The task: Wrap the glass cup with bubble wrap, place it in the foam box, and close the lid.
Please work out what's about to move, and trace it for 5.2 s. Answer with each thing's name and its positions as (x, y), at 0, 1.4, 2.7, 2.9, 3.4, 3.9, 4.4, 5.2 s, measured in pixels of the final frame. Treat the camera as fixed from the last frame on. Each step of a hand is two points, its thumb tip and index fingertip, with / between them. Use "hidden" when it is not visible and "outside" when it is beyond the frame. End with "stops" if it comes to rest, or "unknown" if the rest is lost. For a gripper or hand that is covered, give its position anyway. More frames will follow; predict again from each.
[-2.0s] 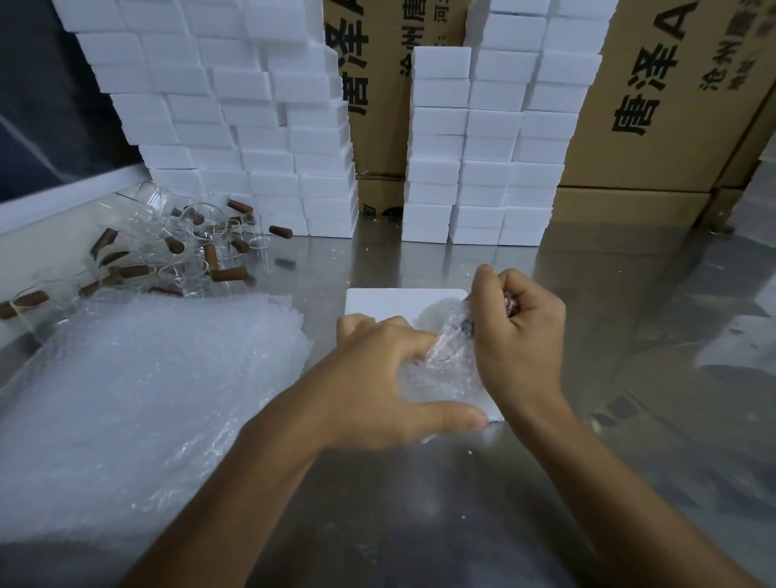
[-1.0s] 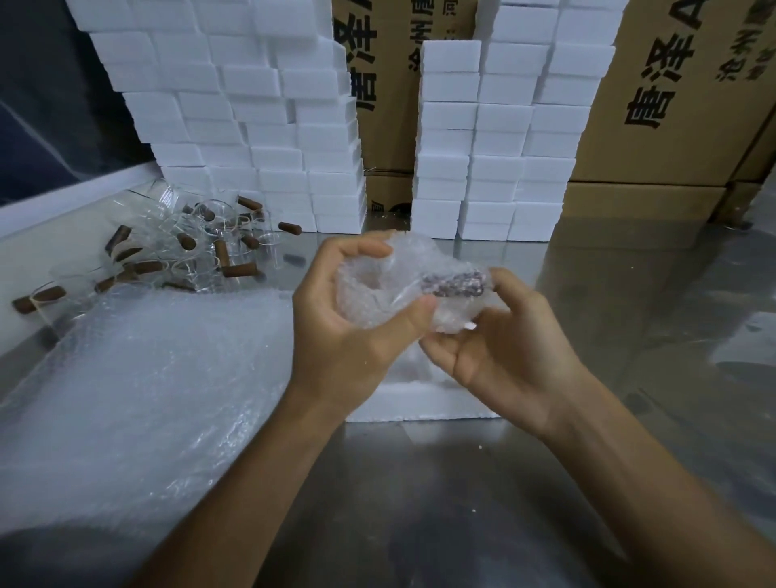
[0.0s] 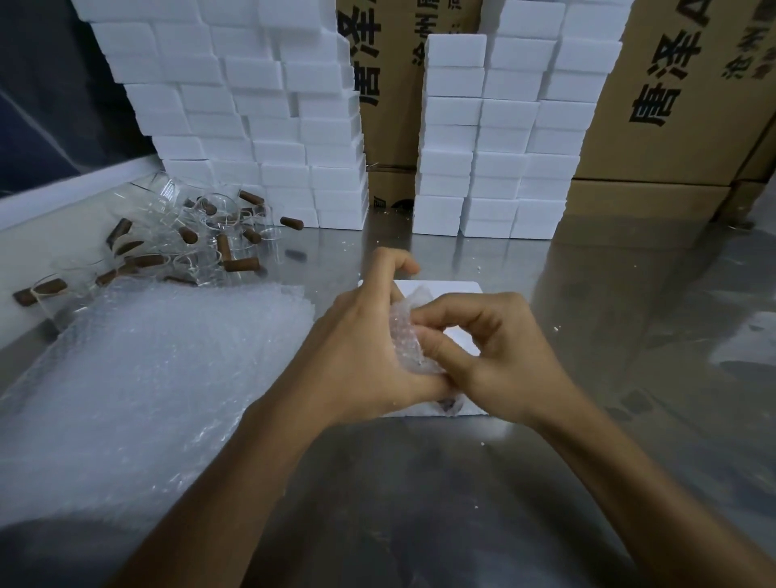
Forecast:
bubble-wrapped glass cup: (418, 346) (421, 313) (438, 321) (426, 310) (418, 317) (413, 332) (412, 337) (416, 329)
left hand: (467, 382)/(425, 270) (375, 242)/(429, 283) (424, 349)/(420, 273) (416, 346)/(398, 277) (427, 346)/(394, 297) (413, 358)/(394, 285) (419, 351)/(389, 293) (409, 331)/(388, 286)
right hand: (415, 330)/(403, 336) (415, 350)/(423, 294) (430, 368)/(442, 303) (450, 319)/(452, 277) (448, 312)/(447, 299) (462, 310)/(450, 307) (459, 329)/(453, 327) (474, 328)/(470, 331)

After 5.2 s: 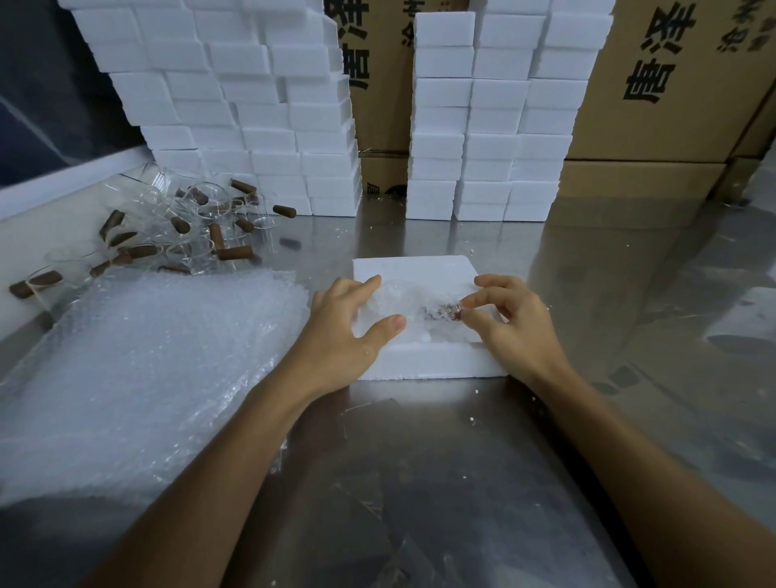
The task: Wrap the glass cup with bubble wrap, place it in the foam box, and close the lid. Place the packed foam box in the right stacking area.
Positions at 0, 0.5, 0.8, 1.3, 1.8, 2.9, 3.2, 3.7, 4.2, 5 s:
white foam box base: (427, 349) (427, 349) (427, 349) (427, 349) (427, 349) (429, 348) (428, 346) (394, 293) (428, 156) hidden
white foam box lid: (415, 270) (415, 270) (421, 256) (433, 281) (431, 300) (419, 292) (419, 291) (396, 251) (426, 123) hidden
left hand: (399, 313)/(378, 270) (408, 313)/(382, 272) (380, 288)/(367, 257) (364, 275)/(363, 274) (373, 289)/(360, 303) (349, 278)/(347, 287) (350, 278)/(351, 335) (349, 227)/(335, 241) (354, 133)/(382, 163) unknown
right hand: (464, 309)/(460, 312) (467, 305)/(463, 287) (480, 279)/(488, 246) (504, 270)/(498, 267) (504, 288)/(488, 285) (473, 282)/(461, 261) (474, 281)/(462, 257) (419, 337)/(448, 243) (455, 224)/(474, 110) unknown

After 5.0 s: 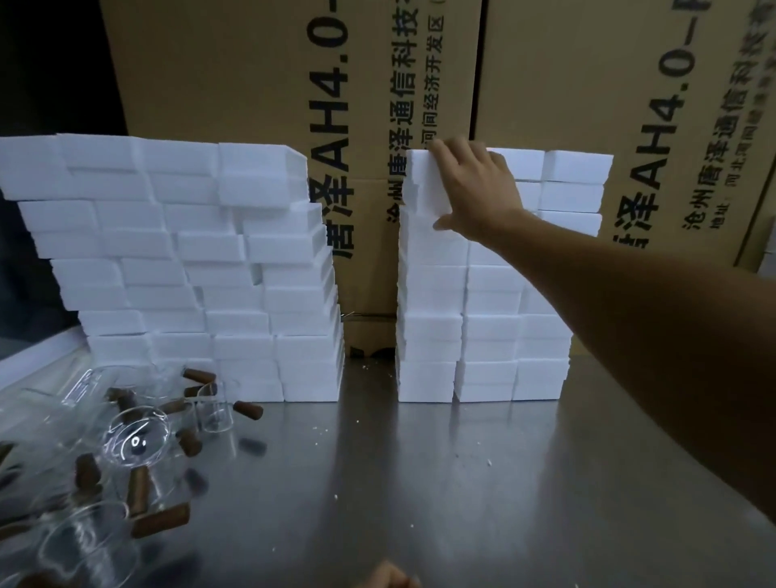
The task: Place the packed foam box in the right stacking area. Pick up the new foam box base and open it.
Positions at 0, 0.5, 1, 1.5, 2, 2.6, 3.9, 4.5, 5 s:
white foam box base: (259, 190) (259, 190) (259, 190) (259, 190) hidden hidden outside outside outside
white foam box lid: (258, 160) (258, 160) (258, 160) (258, 160) hidden hidden (406, 493) (425, 476) (417, 495)

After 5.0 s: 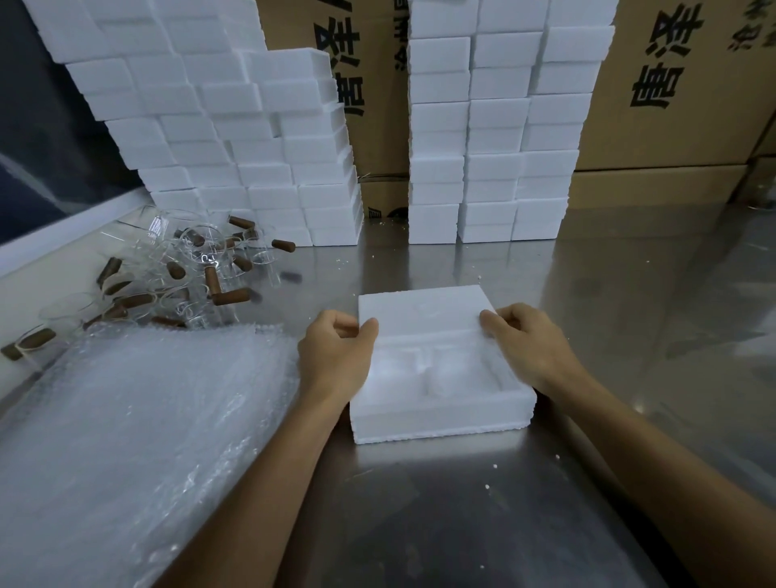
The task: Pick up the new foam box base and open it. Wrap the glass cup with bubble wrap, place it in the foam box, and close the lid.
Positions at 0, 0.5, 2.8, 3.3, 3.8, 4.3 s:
white foam box lid: (424, 314) (394, 309) (418, 311) stops
glass cup with wooden handle: (209, 252) (209, 252) (271, 244) (425, 275) (403, 306) (407, 305)
left hand: (370, 317)/(359, 325) (346, 309)/(349, 317) (353, 313)/(349, 309) (379, 299)/(381, 269) (431, 315)/(400, 267) (438, 343)/(396, 256)
right hand: (486, 312)/(486, 329) (452, 307)/(450, 294) (261, 257)/(280, 212) (442, 275)/(435, 282) (449, 337)/(463, 259) (472, 290)/(456, 305)

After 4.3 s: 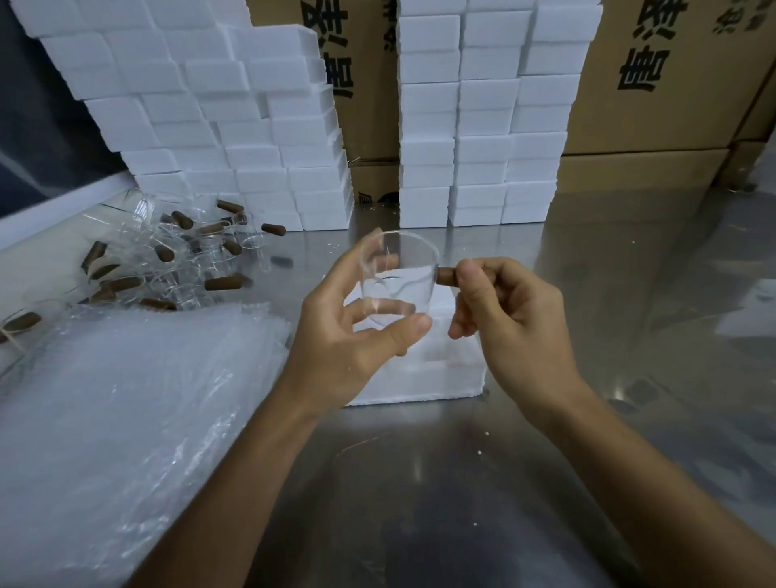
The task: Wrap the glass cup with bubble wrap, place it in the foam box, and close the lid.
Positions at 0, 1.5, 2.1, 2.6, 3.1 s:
glass cup with wooden handle: (400, 278) (422, 270) (441, 259) (456, 268) (410, 284)
bubble wrap sheet: (136, 424) (118, 358) (300, 312) (321, 293) (363, 271)
left hand: (431, 313)/(389, 229) (214, 274)/(224, 238) (357, 321)/(339, 337) (328, 308)/(339, 292) (381, 323)/(399, 306)
right hand: (463, 262)/(448, 276) (418, 311)/(460, 247) (430, 295)/(479, 235) (424, 303)/(473, 297) (457, 254)/(437, 291)

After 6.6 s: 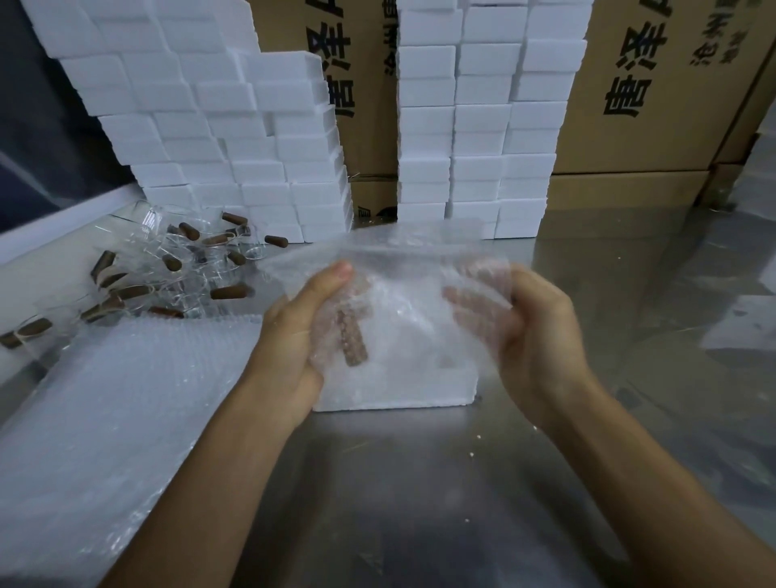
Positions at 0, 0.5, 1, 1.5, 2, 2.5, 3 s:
glass cup with wooden handle: (352, 303) (339, 309) (417, 323) (413, 333) (399, 341) (382, 342) (385, 345)
bubble wrap sheet: (400, 309) (392, 248) (445, 258) (444, 273) (415, 287) (403, 281) (383, 308)
left hand: (362, 270)/(363, 267) (321, 245)/(359, 236) (416, 286)/(396, 271) (400, 276)/(408, 271) (330, 258)/(379, 267) (330, 261)/(359, 256) (327, 251)/(359, 247)
right hand: (476, 273)/(462, 267) (385, 310)/(387, 305) (459, 286)/(447, 282) (468, 277)/(464, 296) (459, 286)/(469, 322) (471, 273)/(495, 255) (431, 299)/(419, 334)

